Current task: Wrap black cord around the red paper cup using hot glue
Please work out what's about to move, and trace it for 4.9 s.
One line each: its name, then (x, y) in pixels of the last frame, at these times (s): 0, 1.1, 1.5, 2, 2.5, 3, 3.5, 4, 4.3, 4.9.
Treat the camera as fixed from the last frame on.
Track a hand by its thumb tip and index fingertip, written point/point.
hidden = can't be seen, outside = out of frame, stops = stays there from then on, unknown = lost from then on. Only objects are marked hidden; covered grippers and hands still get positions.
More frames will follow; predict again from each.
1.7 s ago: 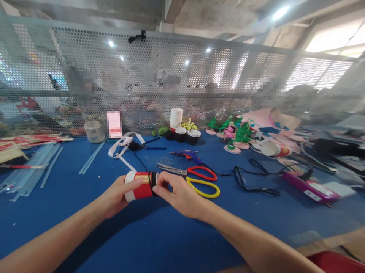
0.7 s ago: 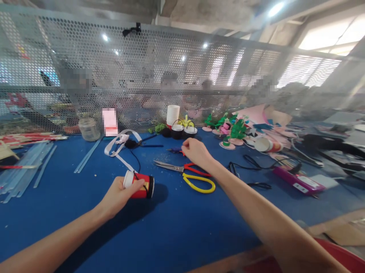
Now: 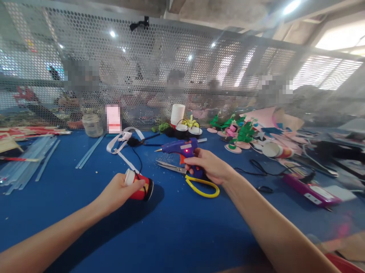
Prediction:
blue hot glue gun: (184, 150) (175, 183) (173, 191) (173, 190) (175, 182) (175, 181) (174, 175) (176, 176) (176, 176) (175, 181)
left hand: (146, 181)/(137, 193) (146, 177)/(143, 187) (145, 177)/(142, 186) (144, 178)/(141, 187) (145, 177)/(140, 188) (145, 178)/(138, 190) (146, 179)/(133, 190) stops
right hand: (184, 160)/(185, 158) (177, 191)/(178, 196) (180, 194)/(180, 199) (179, 195)/(180, 200) (177, 189)/(175, 192) (177, 189)/(177, 193) (175, 185)/(175, 189) (176, 186)/(174, 188) (176, 186)/(174, 188) (179, 190)/(178, 194)

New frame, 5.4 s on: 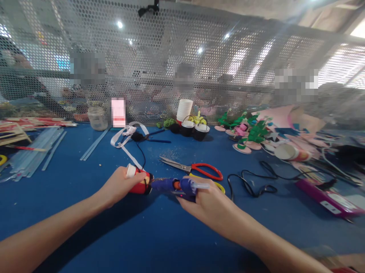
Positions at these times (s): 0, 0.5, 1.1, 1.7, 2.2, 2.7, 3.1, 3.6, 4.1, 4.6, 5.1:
red paper cup: (140, 182) (139, 183) (141, 181) (142, 180) (143, 186) (145, 189) (142, 187) (144, 185) (146, 187) stops
blue hot glue gun: (177, 187) (175, 189) (182, 173) (185, 152) (187, 148) (191, 152) stops
black cord: (144, 163) (144, 163) (143, 162) (142, 161) (140, 165) (140, 167) (143, 167) (152, 163) (154, 164) (152, 167) (149, 166)
left hand: (147, 173)/(143, 184) (146, 173)/(140, 184) (148, 173)/(133, 185) (147, 177)/(136, 189) (148, 182)/(136, 196) (151, 186)/(136, 200) (152, 189)/(146, 203) (151, 177)/(147, 185) (154, 183)/(148, 193) (154, 187)/(150, 197) (153, 189)/(150, 197)
right hand: (183, 194)/(182, 197) (182, 195)/(180, 199) (180, 183)/(194, 195) (185, 160)/(190, 165) (189, 147)/(193, 154) (156, 161)/(158, 168) (147, 181)/(150, 186) (160, 164)/(155, 162) (162, 164)/(156, 162) (159, 169)/(152, 166) (157, 172)/(151, 171)

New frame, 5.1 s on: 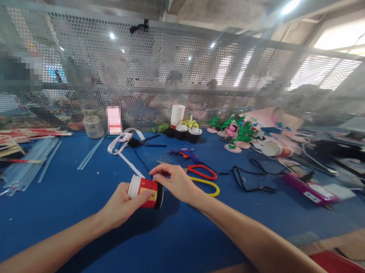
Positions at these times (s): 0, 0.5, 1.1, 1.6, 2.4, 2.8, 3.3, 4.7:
red paper cup: (146, 193) (141, 186) (139, 185) (142, 181) (143, 190) (144, 192) (145, 193) (141, 187)
blue hot glue gun: (186, 154) (186, 154) (186, 154) (186, 154) (186, 154) (186, 154) (186, 154) (177, 176)
black cord: (148, 171) (147, 168) (147, 171) (147, 168) (144, 168) (141, 171) (139, 174) (140, 168)
left hand: (153, 192)/(150, 201) (146, 178)/(146, 186) (146, 177)/(147, 184) (148, 180)/(151, 180) (150, 184)/(147, 191) (151, 186)/(147, 196) (152, 185)/(149, 194) (148, 178)/(149, 182)
right hand: (156, 176)/(149, 176) (161, 169)/(157, 172) (148, 183)/(157, 186) (154, 173)/(159, 179) (156, 171)/(144, 172) (153, 175)/(142, 176) (172, 152)/(171, 157) (176, 188)/(180, 192)

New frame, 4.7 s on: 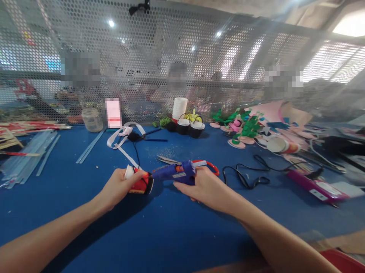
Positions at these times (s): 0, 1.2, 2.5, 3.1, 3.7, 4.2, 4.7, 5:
blue hot glue gun: (178, 172) (176, 177) (179, 173) (181, 175) (179, 179) (177, 185) (180, 171) (178, 170)
left hand: (147, 173)/(148, 177) (145, 172)/(144, 182) (147, 175)/(146, 186) (148, 176)/(146, 188) (147, 175)/(148, 183) (146, 174)/(146, 184) (147, 178)/(144, 190) (147, 180)/(140, 193)
right hand: (176, 183)/(180, 188) (179, 187)/(180, 191) (179, 183)/(182, 190) (180, 184)/(183, 188) (181, 188)/(186, 193) (183, 193)/(186, 198) (180, 181)/(183, 187) (178, 180)/(182, 186)

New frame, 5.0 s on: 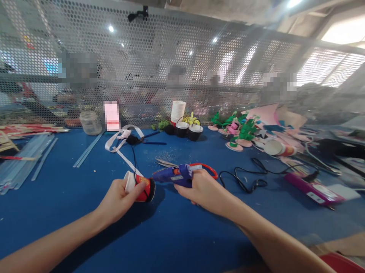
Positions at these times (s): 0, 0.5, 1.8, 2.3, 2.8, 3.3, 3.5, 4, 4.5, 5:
red paper cup: (140, 188) (140, 188) (141, 189) (142, 193) (144, 192) (143, 192) (145, 195) (143, 194) stops
blue hot glue gun: (177, 175) (177, 175) (189, 145) (192, 154) stops
black cord: (135, 166) (135, 166) (135, 167) (137, 171) (149, 171) (159, 168) (159, 169) (155, 171) (149, 170) (148, 172)
left hand: (146, 184)/(138, 198) (145, 184)/(134, 199) (146, 189)/(132, 205) (148, 194)/(138, 210) (149, 190)/(142, 204) (149, 185)/(146, 197) (151, 193)/(142, 208) (146, 196)/(130, 213) (143, 196)/(130, 213) (142, 193)/(129, 211)
right hand: (177, 184)/(182, 191) (178, 184)/(182, 192) (188, 147)/(193, 156) (161, 152)/(166, 162) (146, 167)/(148, 170) (158, 152)/(161, 159) (155, 155)/(159, 164) (151, 163)/(155, 170) (148, 170)/(152, 177) (144, 175)/(152, 180)

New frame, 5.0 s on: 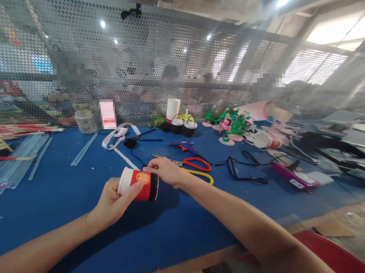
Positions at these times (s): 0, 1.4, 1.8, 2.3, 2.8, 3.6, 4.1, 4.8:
red paper cup: (139, 185) (136, 181) (140, 186) (138, 183) (138, 183) (135, 179) stops
blue hot glue gun: (184, 146) (184, 146) (184, 146) (181, 145) (180, 133) (171, 164) (171, 169) (169, 174)
black cord: (145, 166) (143, 166) (136, 168) (135, 163) stops
left hand: (140, 184)/(128, 201) (143, 173)/(143, 178) (149, 186)/(145, 191) (145, 177)/(137, 188) (144, 176)/(136, 189) (142, 171)/(137, 182) stops
right hand: (141, 169)/(149, 174) (152, 177)/(157, 181) (153, 182)/(141, 174) (183, 144)/(184, 143) (181, 145)/(183, 141) (168, 175)/(176, 185) (168, 180)/(169, 182) (169, 184)/(174, 188)

